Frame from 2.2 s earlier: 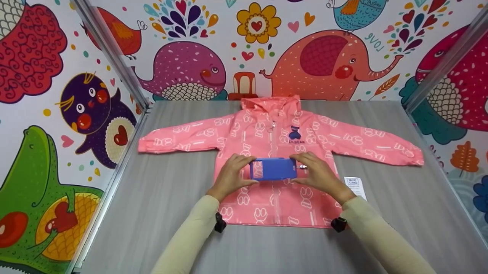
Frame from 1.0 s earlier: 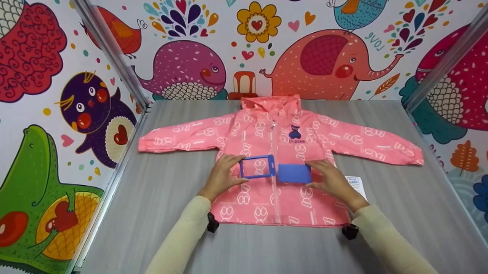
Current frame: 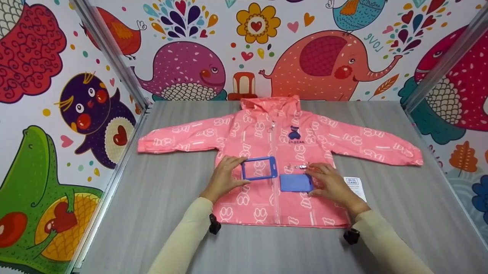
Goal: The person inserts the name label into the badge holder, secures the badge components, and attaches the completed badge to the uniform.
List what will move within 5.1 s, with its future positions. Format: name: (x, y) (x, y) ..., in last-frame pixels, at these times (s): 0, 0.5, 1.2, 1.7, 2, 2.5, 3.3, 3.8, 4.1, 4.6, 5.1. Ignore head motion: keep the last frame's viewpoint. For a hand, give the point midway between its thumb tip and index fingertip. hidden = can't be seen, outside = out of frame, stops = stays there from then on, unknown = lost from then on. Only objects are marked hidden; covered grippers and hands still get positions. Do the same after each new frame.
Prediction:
blue badge holder frame with clear window: (259, 168) (260, 168) (262, 167) (264, 168) (265, 168) (267, 168) (271, 172) stops
left hand: (248, 173) (248, 174) (251, 172) (253, 173) (254, 172) (256, 173) (261, 176) stops
right hand: (305, 185) (305, 186) (309, 178) (324, 175) (340, 174) (354, 180) (357, 182) (358, 183) (358, 183) (358, 181) (361, 175)

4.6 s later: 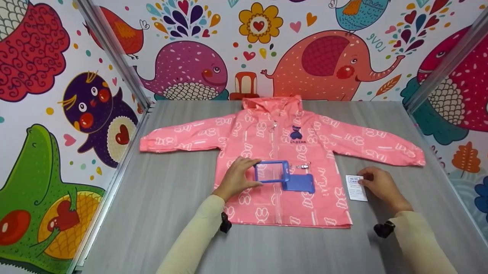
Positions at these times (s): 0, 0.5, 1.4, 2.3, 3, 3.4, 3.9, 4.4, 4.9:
white printed name label: (356, 188) (355, 182) (355, 166) (326, 160) (305, 165) (301, 166) (299, 166) (297, 167) (296, 168)
right hand: (360, 181) (362, 175) (367, 164) (335, 163) (315, 169) (311, 170) (311, 171) (308, 170) (307, 172)

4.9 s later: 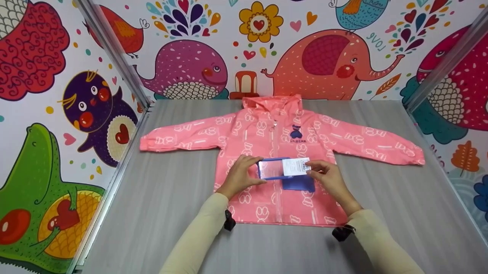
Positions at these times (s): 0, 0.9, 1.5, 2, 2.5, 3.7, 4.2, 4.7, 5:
white printed name label: (297, 167) (293, 167) (289, 167) (287, 168) (284, 168) (280, 168) stops
right hand: (307, 171) (303, 172) (299, 172) (296, 171) (294, 171) (290, 174) stops

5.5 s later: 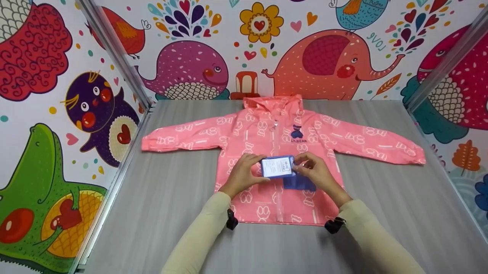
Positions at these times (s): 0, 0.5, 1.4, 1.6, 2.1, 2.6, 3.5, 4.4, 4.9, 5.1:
solid blue badge holder back cover: (299, 183) (299, 183) (299, 183) (300, 181) (300, 181) (301, 180) (301, 180) (305, 169) (303, 166) (300, 167)
left hand: (269, 172) (264, 173) (260, 174) stops
right hand: (294, 168) (300, 171) (310, 182) (310, 183) (309, 186) (311, 186) (311, 185) (317, 176) (315, 172) (312, 172)

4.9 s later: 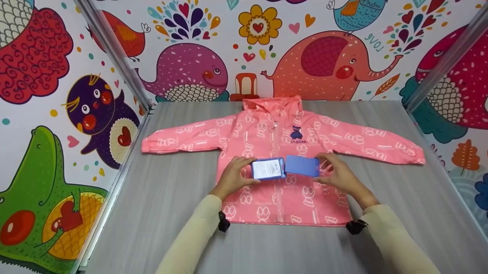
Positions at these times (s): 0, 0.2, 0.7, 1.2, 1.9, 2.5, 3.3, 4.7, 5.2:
solid blue badge holder back cover: (302, 166) (299, 167) (298, 168) (296, 169) (293, 170) (288, 170) (280, 171) (279, 170) (276, 170)
right hand: (315, 172) (312, 172) (310, 171) (309, 173) (305, 173) (300, 173) (292, 175) stops

